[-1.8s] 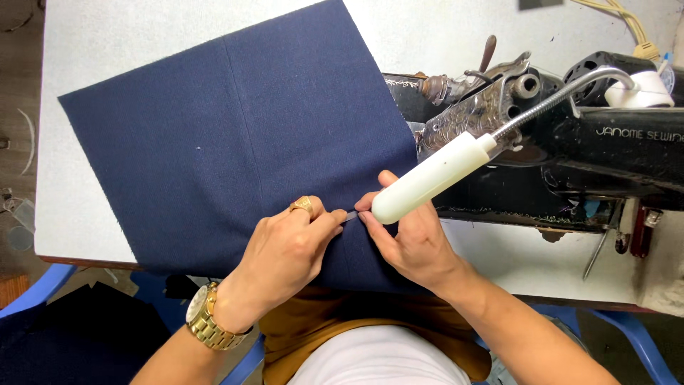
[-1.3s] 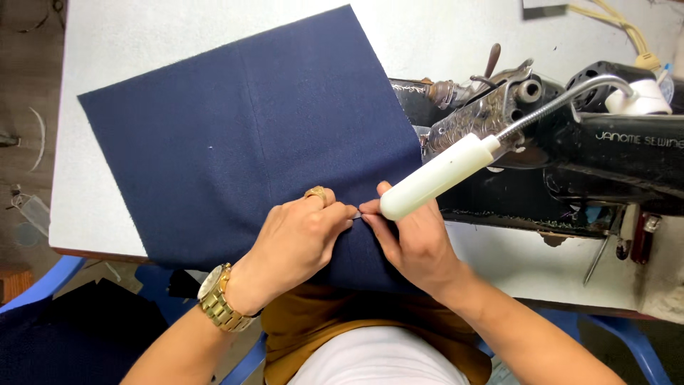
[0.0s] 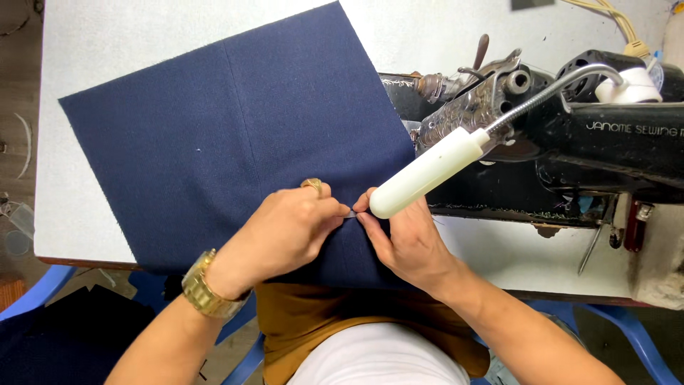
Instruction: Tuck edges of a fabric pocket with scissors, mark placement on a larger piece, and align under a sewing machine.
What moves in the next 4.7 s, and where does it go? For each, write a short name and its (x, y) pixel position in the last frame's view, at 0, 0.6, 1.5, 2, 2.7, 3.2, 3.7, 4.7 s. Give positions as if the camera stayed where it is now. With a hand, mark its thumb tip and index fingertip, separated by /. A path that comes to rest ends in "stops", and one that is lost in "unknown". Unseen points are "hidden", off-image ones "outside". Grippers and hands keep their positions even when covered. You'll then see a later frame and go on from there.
navy fabric panel with white pocket lining: (246, 155) (246, 160) (248, 163) (247, 162) (244, 166) (247, 171) (253, 171) (246, 173)
flat metal tweezers: (348, 215) (343, 217) (345, 215) (345, 216) (348, 217) (369, 293) (631, 240) (615, 240)
left hand: (339, 217)/(340, 221) (330, 218)/(335, 221) (317, 212)/(339, 210) (317, 226)/(338, 218) (330, 219)/(342, 215) (358, 293)/(362, 294) (327, 242)/(341, 231) (328, 249)/(338, 231)
right hand: (360, 211)/(358, 201) (362, 215)/(359, 199) (362, 214)/(360, 191) (360, 215)/(357, 201) (359, 211)/(359, 202) (387, 293)/(382, 280) (615, 271)/(607, 287) (361, 258)/(371, 244)

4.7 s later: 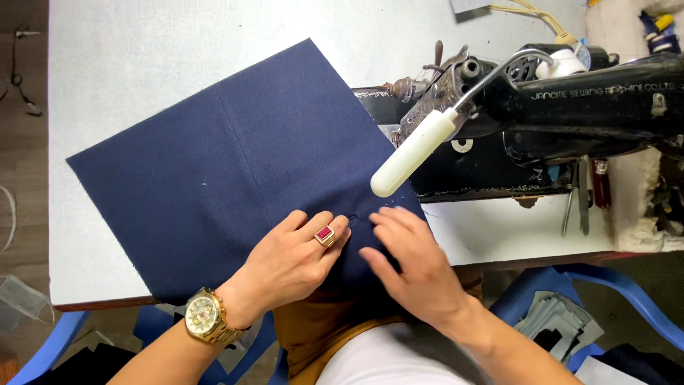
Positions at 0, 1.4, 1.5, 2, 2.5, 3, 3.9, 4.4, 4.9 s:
navy fabric panel with white pocket lining: (254, 187) (241, 183) (244, 182) (239, 179) (248, 181) (254, 190) (274, 187) (320, 150) (324, 133)
left hand: (338, 246)/(343, 229) (320, 215)/(337, 209) (319, 215)/(336, 208) (315, 222)/(340, 196) (311, 226)/(338, 205) (308, 235)/(340, 203) (334, 227)/(367, 207) (368, 186)/(388, 165) (381, 179)/(405, 161)
right hand: (369, 250)/(376, 236) (372, 201)/(386, 207) (376, 191)/(388, 197) (344, 206)/(342, 215) (380, 204)/(381, 177) (386, 191)/(394, 177) (413, 149)/(424, 143) (426, 173)/(423, 170) (414, 183)/(423, 181)

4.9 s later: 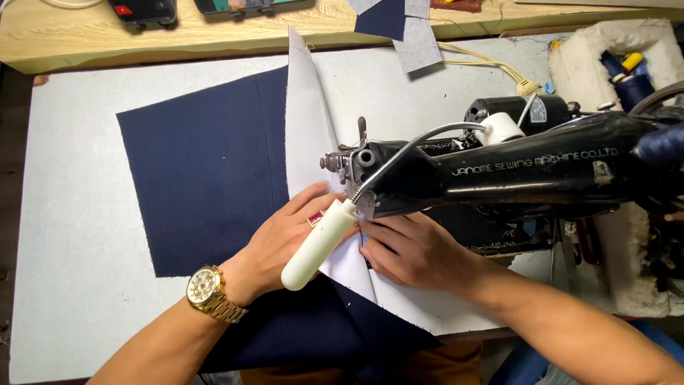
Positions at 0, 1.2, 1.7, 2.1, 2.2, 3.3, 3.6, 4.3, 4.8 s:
left hand: (327, 247)/(351, 227) (341, 230)/(341, 232) (337, 234)/(338, 237) (337, 233)/(339, 234) (337, 232)/(339, 233) (332, 233)/(335, 235) (330, 236)/(333, 239) (336, 238)/(340, 235) (338, 230)/(343, 221)

